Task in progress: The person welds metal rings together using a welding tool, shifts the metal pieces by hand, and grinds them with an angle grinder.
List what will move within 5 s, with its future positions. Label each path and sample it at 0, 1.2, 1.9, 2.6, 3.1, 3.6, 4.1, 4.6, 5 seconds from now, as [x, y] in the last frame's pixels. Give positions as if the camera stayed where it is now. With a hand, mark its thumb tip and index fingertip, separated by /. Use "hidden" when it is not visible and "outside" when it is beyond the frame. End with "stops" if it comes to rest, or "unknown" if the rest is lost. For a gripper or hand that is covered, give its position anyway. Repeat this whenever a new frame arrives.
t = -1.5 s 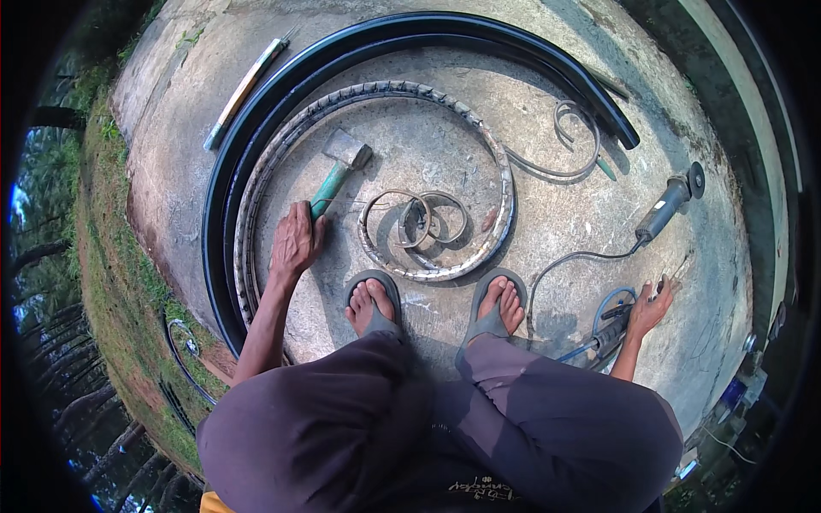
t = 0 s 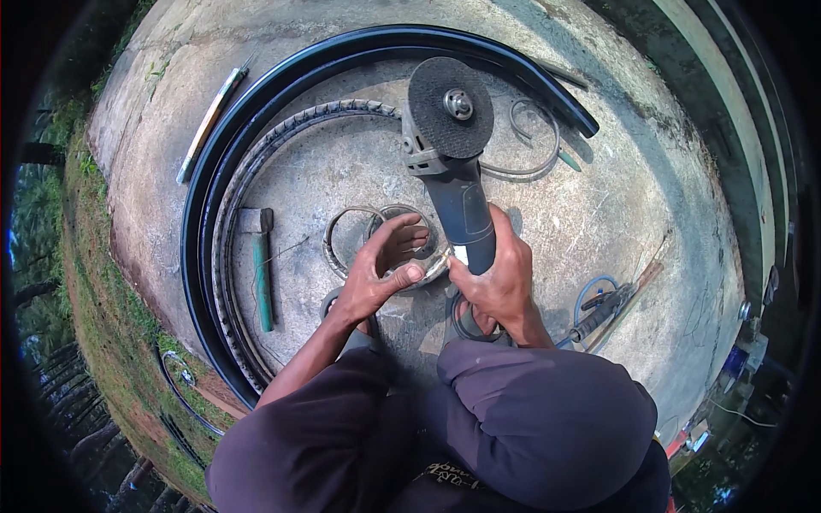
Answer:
angle grinder: [457, 186] [578, 271] [572, 276] [570, 276] [573, 276] [573, 272] [551, 150] [308, 191] [518, 219]
curved black metal frame: [293, 73] [332, 60] [335, 65] [313, 72] stops
spiral metal pipe with scroll rings: [344, 108] [344, 108] [344, 108] [384, 123] [378, 128] [369, 120] [361, 107] stops
left hand: [422, 268]/[414, 220] [300, 87]/[293, 70] [302, 85]/[293, 68] [338, 227]/[340, 234] [334, 227]/[337, 242] [340, 224]/[344, 244] [476, 279]/[484, 206] [381, 294]/[389, 257] [476, 316]/[460, 246]
right hand: [453, 261]/[482, 204] [557, 286]/[571, 284] [549, 290]/[573, 285] [545, 292]/[578, 289] [544, 295]/[576, 293] [548, 287]/[578, 282] [529, 214]/[564, 165] [304, 230]/[300, 196] [495, 205]/[515, 196]

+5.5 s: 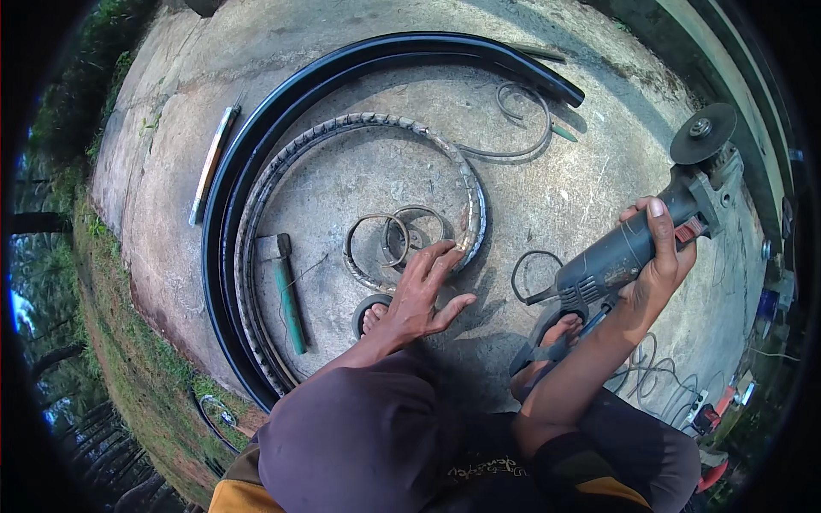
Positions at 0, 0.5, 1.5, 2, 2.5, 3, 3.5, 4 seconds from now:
angle grinder: [648, 233] [360, 230] [374, 233] [388, 232] [382, 233] [386, 220] stops
left hand: [470, 297]/[461, 251] [381, 326]/[352, 280] [380, 321]/[350, 271] [382, 315]/[362, 270] [375, 321]/[348, 266] [371, 312]/[359, 266] [372, 291]/[357, 241] [375, 291]/[358, 245]
right hand: [652, 198]/[652, 197] [372, 220]/[353, 222] [391, 205]/[369, 212] [412, 212]/[382, 216] [408, 212]/[379, 219] [367, 216]/[380, 210] [371, 209]/[388, 202] [367, 207]/[384, 202]

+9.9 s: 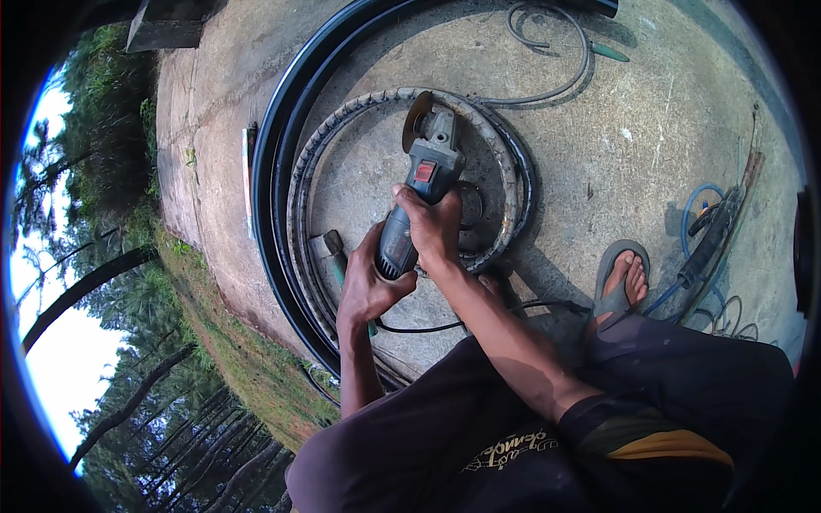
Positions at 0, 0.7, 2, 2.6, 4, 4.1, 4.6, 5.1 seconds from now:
angle grinder: [419, 185] [371, 236] [421, 204] [421, 200] [423, 189] [419, 192] [420, 191] [390, 227]
spiral metal pipe with scroll rings: [378, 97] [377, 100] [346, 111] [365, 99] [379, 99] [374, 100] [375, 97] [385, 99]
left hand: [415, 276]/[397, 228] [368, 241]/[385, 230] [373, 228]/[395, 242] [371, 236]/[396, 222] [380, 237]/[397, 230] [378, 239]/[395, 231] [377, 237]/[396, 230] [377, 259]/[395, 253]
right hand: [394, 189]/[415, 179] [351, 259]/[373, 211] [402, 198]/[421, 186] [403, 190]/[421, 180] [399, 183]/[421, 169] [399, 183]/[418, 173] [400, 181]/[415, 175] [365, 238]/[390, 201]

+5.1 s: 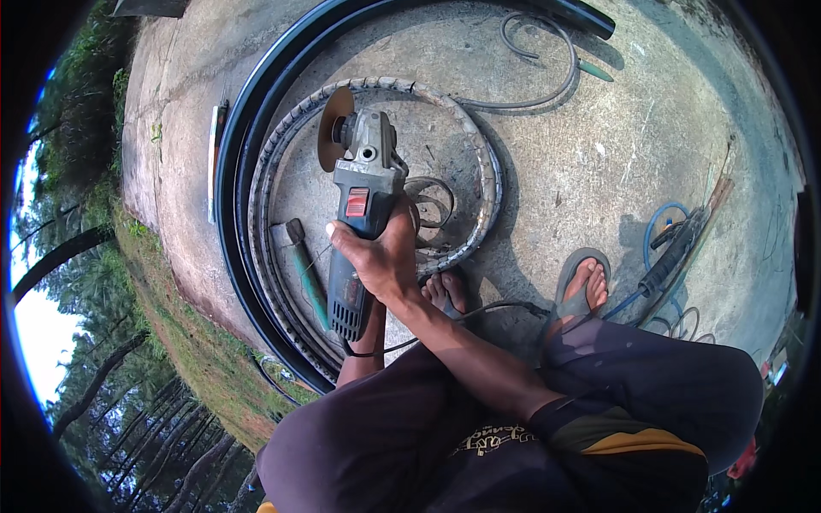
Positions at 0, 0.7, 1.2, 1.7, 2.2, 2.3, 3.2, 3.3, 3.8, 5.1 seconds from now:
angle grinder: [359, 215] [364, 219] [366, 221] [366, 220] [361, 223] [365, 221] [373, 217] [380, 214] [394, 200] [393, 198]
left hand: [339, 248]/[358, 243] [342, 252]/[357, 249] [351, 230]/[363, 229] [353, 229]/[362, 228] [357, 224]/[362, 224] [358, 223]/[363, 222] [366, 210]/[363, 209] [367, 209]/[364, 208] [357, 204]/[368, 215] [348, 203]/[363, 222]
right hand: [334, 225]/[362, 189] [334, 230]/[364, 196] [339, 232]/[365, 202] [339, 230]/[367, 197] [336, 236]/[363, 202] [338, 234]/[366, 201] [345, 227]/[371, 192] [352, 222]/[377, 191] [370, 200]/[401, 184] [370, 194]/[397, 178]

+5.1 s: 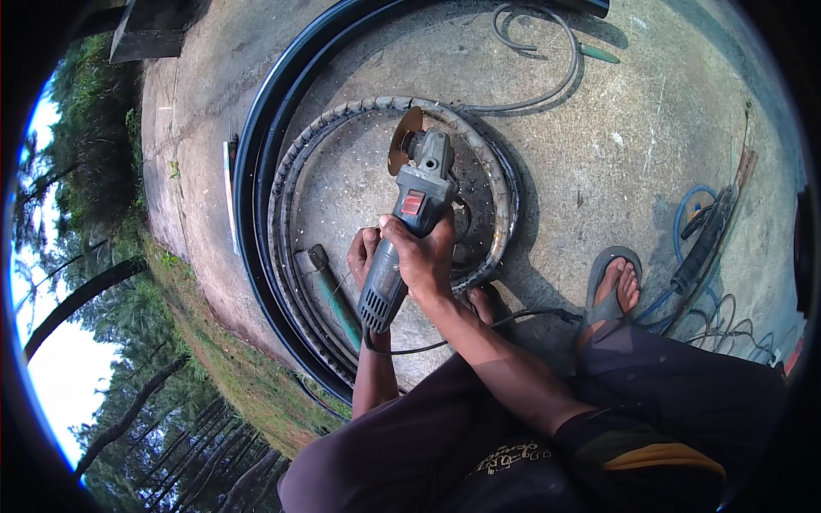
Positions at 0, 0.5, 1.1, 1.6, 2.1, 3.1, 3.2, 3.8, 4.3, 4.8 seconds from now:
angle grinder: [408, 221] [409, 216] [409, 213] [404, 212] [401, 211] [405, 208] [404, 207] [405, 208] [396, 221] [374, 243]
left hand: [367, 227]/[385, 244] [367, 229]/[384, 247] [376, 239]/[370, 238] [366, 231]/[381, 246] [368, 232]/[381, 247] [381, 234]/[386, 243] [380, 233]/[386, 243] [381, 235]/[383, 247] [387, 257]/[382, 257] [387, 253]/[385, 252]
right hand: [384, 219]/[410, 199] [381, 215]/[407, 198] [382, 212]/[409, 195] [380, 210]/[409, 193] [377, 209]/[403, 195] [381, 204]/[407, 194] [382, 202]/[405, 193] [382, 202]/[404, 191] [366, 225]/[401, 190] [347, 265]/[373, 215]

